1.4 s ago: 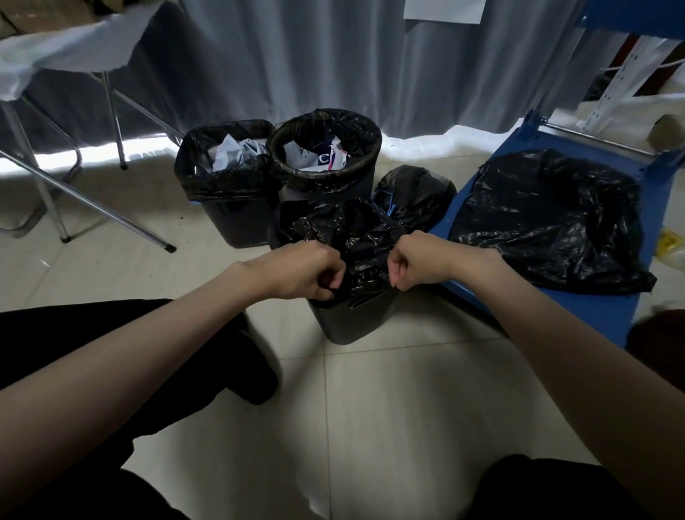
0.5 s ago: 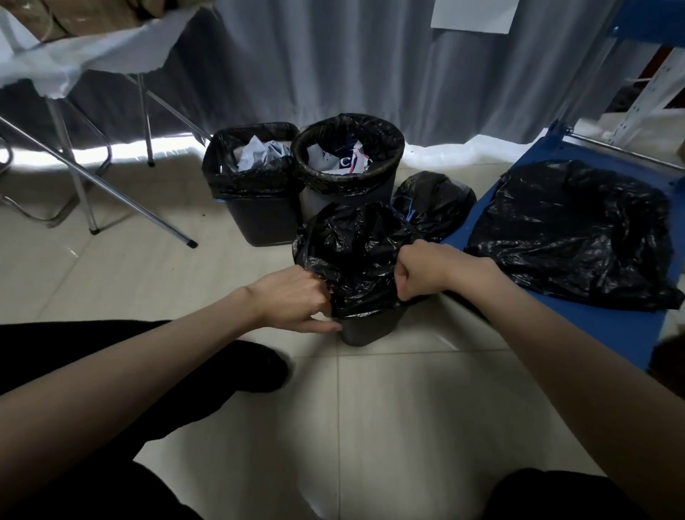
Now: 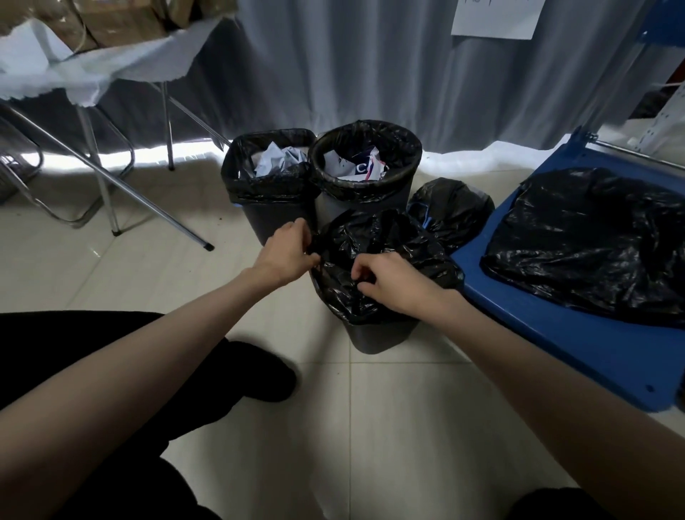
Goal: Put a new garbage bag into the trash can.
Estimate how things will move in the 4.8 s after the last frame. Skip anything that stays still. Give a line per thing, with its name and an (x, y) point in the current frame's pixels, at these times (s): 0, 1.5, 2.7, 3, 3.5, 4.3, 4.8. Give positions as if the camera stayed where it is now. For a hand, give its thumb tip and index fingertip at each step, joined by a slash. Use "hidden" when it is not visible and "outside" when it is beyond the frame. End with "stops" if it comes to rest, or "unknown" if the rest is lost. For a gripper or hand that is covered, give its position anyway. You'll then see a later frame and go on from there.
empty black garbage bag: (369, 259) (372, 258) (385, 268) (379, 267) (382, 263) (374, 266) (375, 273)
left hand: (314, 256)/(305, 243) (333, 301)/(342, 284) (388, 316)/(378, 303) (396, 322)/(370, 323) (380, 313)/(382, 301) (363, 325)/(363, 308) (364, 299)/(366, 275)
right hand: (359, 286)/(355, 281) (367, 326)/(368, 312) (426, 278)/(423, 280) (437, 267)/(439, 271) (461, 277)/(455, 259) (383, 287)/(392, 287) (377, 295)/(393, 296)

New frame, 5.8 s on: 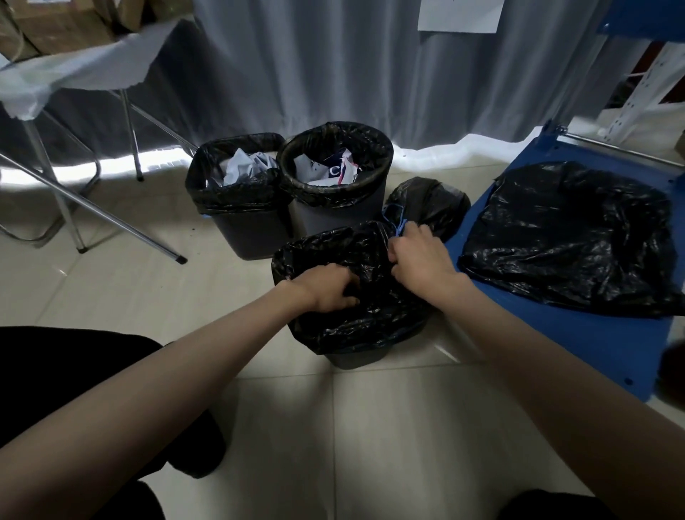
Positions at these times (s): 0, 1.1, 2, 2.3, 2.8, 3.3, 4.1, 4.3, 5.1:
empty black garbage bag: (353, 285) (347, 281) (349, 279) (346, 280) (345, 279) (335, 283) (335, 293) (334, 293) (346, 291)
left hand: (358, 298)/(359, 285) (391, 321)/(391, 310) (394, 317)/(387, 308) (390, 322)/(384, 306) (327, 313)/(314, 306) (309, 357)/(300, 341) (313, 355)/(300, 358) (317, 357)/(297, 351) (340, 295)/(337, 287)
right hand: (399, 264)/(397, 253) (432, 294)/(427, 278) (420, 309)/(430, 292) (446, 291)/(446, 280) (333, 326)/(336, 320) (340, 328)/(339, 325) (347, 335)/(341, 325) (342, 341)/(339, 319) (341, 302)/(361, 297)

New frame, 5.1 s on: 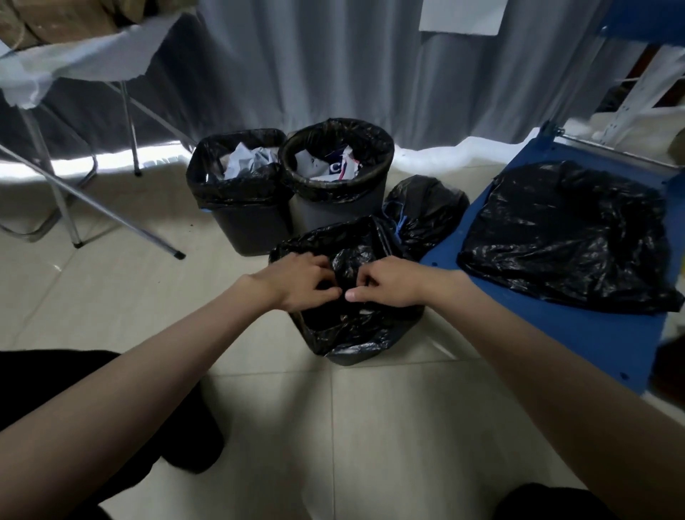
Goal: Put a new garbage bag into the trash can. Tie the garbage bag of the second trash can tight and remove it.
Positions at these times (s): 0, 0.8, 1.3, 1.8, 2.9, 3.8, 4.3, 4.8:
gray rectangular trash can: (351, 327) (351, 327) (340, 313) (321, 307) (228, 288) (191, 260) stops
empty black garbage bag: (348, 284) (352, 283) (336, 285) (315, 280) (208, 257) (180, 238) stops
round gray trash can with white rim: (337, 182) (337, 182) (337, 182) (337, 182) (337, 182) (338, 185) (337, 189) (330, 239)
black drawstring bag of paper trash: (337, 160) (337, 160) (337, 160) (337, 160) (337, 160) (338, 159) (336, 160) (327, 208)
left hand: (341, 288)/(338, 281) (353, 286)/(341, 280) (288, 281)/(286, 261) (300, 289)/(278, 258) (186, 261)/(160, 246) (308, 188)/(313, 168) (325, 188)/(330, 183) (338, 249)/(336, 242)
right hand: (343, 295)/(362, 290) (397, 263)/(393, 260) (406, 269)/(389, 246) (369, 309)/(372, 250) (233, 268)/(241, 233) (368, 183)/(368, 173) (373, 187)/(377, 181) (369, 222)/(387, 210)

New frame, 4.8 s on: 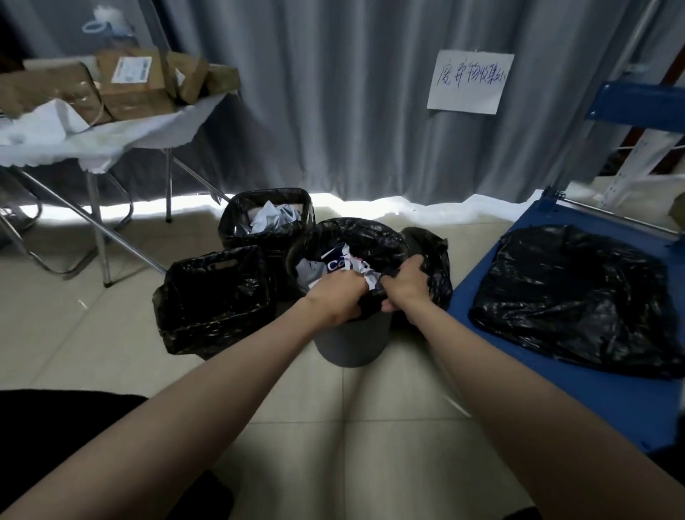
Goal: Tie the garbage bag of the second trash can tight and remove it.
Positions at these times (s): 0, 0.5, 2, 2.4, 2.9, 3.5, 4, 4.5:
round gray trash can with white rim: (349, 292) (393, 330) (397, 339) stops
black drawstring bag of paper trash: (347, 263) (395, 307) (401, 324) (402, 327) (403, 326) (402, 319) (402, 317) (401, 311)
left hand: (357, 302)/(355, 296) (403, 334)/(389, 310) (372, 251)/(374, 250) (387, 256)/(378, 251) (382, 254)/(382, 250) (408, 255)/(406, 237) (464, 327)/(453, 328) (449, 311)/(445, 313)
right hand: (386, 279)/(403, 268) (456, 310)/(474, 292) (455, 272)/(457, 271) (461, 276)/(457, 265) (461, 274)/(462, 268) (485, 267)/(485, 261) (465, 313)/(484, 301) (481, 297)/(491, 291)

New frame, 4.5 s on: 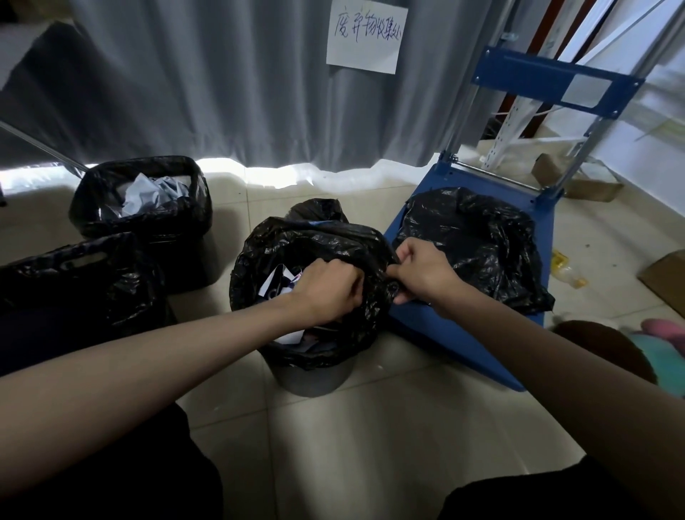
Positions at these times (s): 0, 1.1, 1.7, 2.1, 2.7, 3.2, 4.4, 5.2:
left hand: (359, 286)/(356, 289) (356, 309)/(345, 308) (336, 338)/(329, 327) (298, 329)/(303, 307) (254, 337)/(255, 319) (237, 311)/(249, 306) (250, 280)/(245, 259) (265, 234)/(256, 214)
right hand: (389, 269)/(397, 262) (364, 295)/(368, 299) (354, 310)/(354, 310) (362, 317)/(369, 317) (349, 339)/(356, 331) (328, 333)/(328, 331) (334, 334)/(334, 332) (349, 287)/(350, 290)

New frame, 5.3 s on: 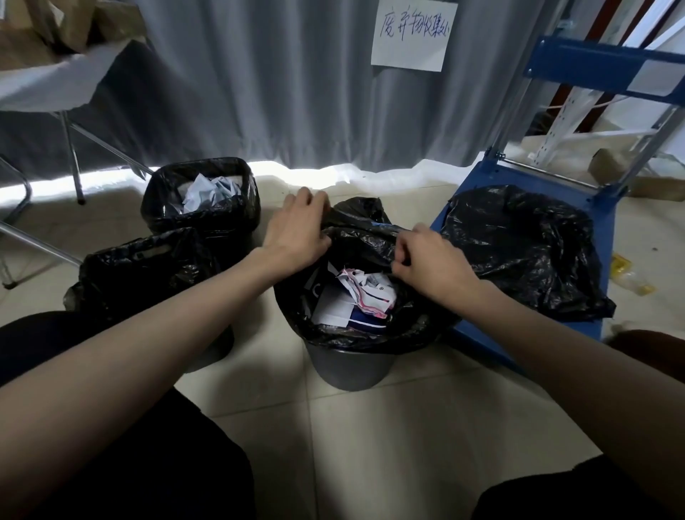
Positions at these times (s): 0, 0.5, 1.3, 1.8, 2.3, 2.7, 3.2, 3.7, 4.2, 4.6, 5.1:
left hand: (328, 233)/(324, 204) (325, 214)/(332, 212) (369, 214)/(365, 213) (352, 163)/(350, 166) (386, 183)/(379, 178) (363, 239)/(358, 235) (339, 248)/(332, 239) (371, 225)/(367, 223) (367, 217)/(357, 220) (357, 273)/(335, 266) (348, 313)/(337, 311)
right hand: (397, 257)/(402, 252) (412, 231)/(412, 228) (378, 223)/(379, 216) (403, 249)/(415, 250) (368, 220)/(366, 214) (390, 215)/(384, 219) (401, 200)/(394, 206) (372, 218)/(377, 190) (393, 244)/(398, 243) (364, 282)/(378, 282) (361, 313)/(365, 311)

